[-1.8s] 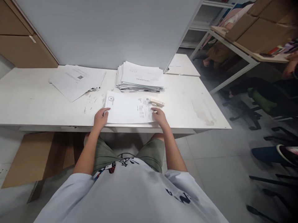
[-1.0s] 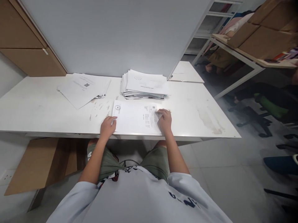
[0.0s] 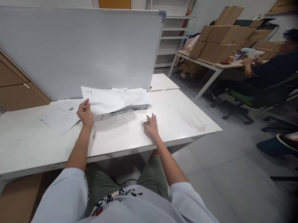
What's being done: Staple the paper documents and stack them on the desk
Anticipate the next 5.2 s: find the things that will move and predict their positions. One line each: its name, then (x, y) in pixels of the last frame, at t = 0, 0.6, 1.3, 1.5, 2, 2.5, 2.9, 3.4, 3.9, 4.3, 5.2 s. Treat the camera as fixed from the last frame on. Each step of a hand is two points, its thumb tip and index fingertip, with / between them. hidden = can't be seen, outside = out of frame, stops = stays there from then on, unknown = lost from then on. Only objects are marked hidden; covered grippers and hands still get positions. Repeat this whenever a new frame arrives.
document with round logo: (112, 101) (127, 98) (127, 100) (127, 100) (127, 100) (127, 100) (127, 100) (127, 100) (127, 100) (127, 100) hidden
document with QR code: (63, 115) (63, 115) (42, 132) (47, 130) (117, 146) (126, 143) (119, 141) (129, 135) (129, 136) (129, 137) (126, 93)
left hand: (88, 103)/(88, 99) (111, 101)/(110, 98) (66, 136)/(61, 132) (72, 136)/(68, 132) (112, 152)/(117, 146) (127, 165)/(132, 155) (124, 155)/(131, 143) (142, 149)/(140, 137) (142, 150)/(141, 137) (139, 151)/(141, 138) (120, 105)/(125, 99)
right hand: (145, 124)/(146, 116) (147, 124)/(147, 117) (147, 125)/(146, 119) (147, 125)/(146, 120) (159, 143)/(154, 142) (143, 147)/(144, 145) (145, 135)/(146, 136) (151, 127)/(146, 122) (147, 127)/(144, 121) (147, 125)/(144, 121) (147, 117)/(149, 112)

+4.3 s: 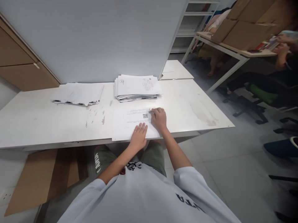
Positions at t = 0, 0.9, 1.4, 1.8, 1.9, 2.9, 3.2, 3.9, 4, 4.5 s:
cream stapler: (155, 111) (153, 107) (154, 107) (153, 107) (152, 106) (154, 105) (156, 108) stops
document with QR code: (136, 123) (136, 78) (139, 84) stops
text document with black-smudged edge: (78, 94) (78, 94) (78, 94) (78, 93) (77, 94) (120, 113) (123, 114) (127, 120) stops
left hand: (145, 137)/(147, 125) (128, 90)/(134, 85) (130, 95)/(137, 86) (92, 101)/(85, 96) (87, 105)/(83, 102) (127, 128)/(127, 122) (104, 121)/(96, 115) (118, 129)/(111, 120) (118, 128)/(110, 120) (107, 142)/(97, 138)
right hand: (155, 113)/(152, 109) (155, 105)/(158, 101) (155, 105)/(157, 101) (156, 104)/(156, 102) (156, 104)/(156, 103) (156, 102)/(156, 102) (154, 109)/(152, 110) (144, 124)/(144, 119) (145, 126)/(145, 121) (156, 136)/(153, 138)

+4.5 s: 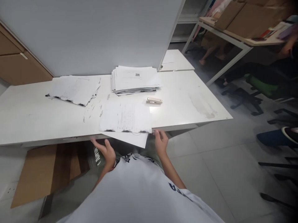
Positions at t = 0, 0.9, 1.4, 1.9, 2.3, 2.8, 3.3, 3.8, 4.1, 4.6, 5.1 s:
text document with black-smudged edge: (126, 118) (123, 119) (116, 125) (111, 126) (114, 127) (115, 124) (116, 123) (122, 112) (122, 112) (123, 111) (124, 110)
left hand: (106, 139)/(95, 135) (111, 133)/(115, 141) (99, 140)/(114, 141) (113, 138)/(114, 143) (117, 136)/(121, 144) (117, 134)/(121, 143) (124, 129)/(123, 133) (133, 118)/(130, 120) (134, 118)/(131, 119) (134, 117)/(132, 118) (136, 118)/(133, 118)
right hand: (155, 130)/(151, 132) (146, 131)/(151, 139) (139, 137)/(143, 145) (136, 142)/(140, 148) (139, 138)/(141, 143) (140, 133)/(144, 142) (145, 123)/(146, 129) (152, 103)/(148, 100) (152, 104)/(148, 100) (151, 104)/(148, 101) (148, 104)/(147, 103)

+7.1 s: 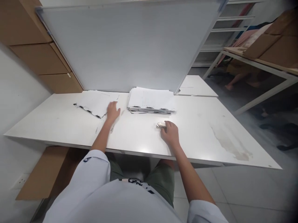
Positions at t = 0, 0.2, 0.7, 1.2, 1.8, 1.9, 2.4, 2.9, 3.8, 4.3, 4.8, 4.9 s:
text document with black-smudged edge: (95, 103) (95, 110) (98, 126) (106, 136) (122, 142) (122, 140) (105, 117) (97, 119) (107, 121) (112, 121) (128, 132) (130, 132)
left hand: (121, 109)/(118, 104) (108, 124)/(102, 119) (107, 113)/(105, 108) (108, 121)/(102, 117) (116, 124)/(115, 121) (116, 122)/(116, 122) (105, 102)/(105, 102) (116, 127)/(117, 120) unknown

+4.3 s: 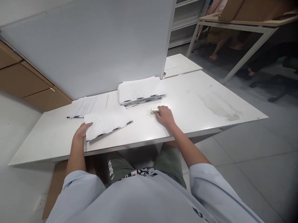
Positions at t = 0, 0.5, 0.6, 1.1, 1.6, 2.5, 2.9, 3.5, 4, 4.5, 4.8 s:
cream stapler: (156, 111) (155, 112) (158, 112) (155, 112) (154, 113) (153, 115) (153, 113) (156, 116) stops
text document with black-smudged edge: (108, 123) (125, 129) (126, 128) (129, 125) (132, 124) (117, 113) (134, 85) (140, 92) stops
smudged document with printed frame: (87, 107) (87, 107) (87, 107) (87, 107) (87, 107) (87, 107) (87, 107) (87, 111) (90, 127) (95, 134) (108, 148)
left hand: (94, 124)/(93, 123) (110, 123)/(110, 120) (112, 122)/(113, 118) (114, 121)/(113, 119) (116, 121)/(115, 118) (98, 109)/(95, 106) (118, 86)/(114, 82) (108, 112)/(100, 109) (108, 122)/(107, 121) (108, 117)/(103, 113) (122, 127)/(115, 120)
right hand: (157, 113)/(157, 110) (158, 113)/(155, 109) (158, 113)/(155, 109) (158, 113)/(155, 109) (156, 115)/(153, 111) (157, 108)/(155, 111) (157, 104)/(155, 109) (158, 107)/(158, 110) (157, 110)/(156, 111) stops

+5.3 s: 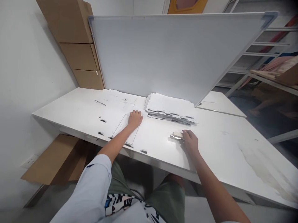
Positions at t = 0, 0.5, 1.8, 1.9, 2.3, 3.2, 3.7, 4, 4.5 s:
cream stapler: (177, 136) (178, 136) (178, 133) (178, 133) (178, 132) (179, 132) (179, 133) (180, 132) (181, 131)
smudged document with printed frame: (126, 131) (131, 124) (147, 116) (156, 115) (180, 135) (194, 141) (188, 143) (189, 139) (199, 138)
left hand: (143, 117)/(141, 114) (128, 113)/(129, 106) (138, 103)/(135, 106) (140, 101)/(136, 105) (147, 110)/(143, 113) (160, 117)/(159, 117) (162, 118)/(163, 118) (159, 117)/(161, 119) (169, 122)/(172, 122)
right hand: (184, 131)/(181, 132) (184, 130)/(181, 131) (186, 127)/(181, 129) (186, 127)/(181, 129) (186, 128)/(182, 129) (187, 129)/(183, 129) (187, 128)/(184, 131) (191, 127)/(187, 130) (190, 125)/(186, 129)

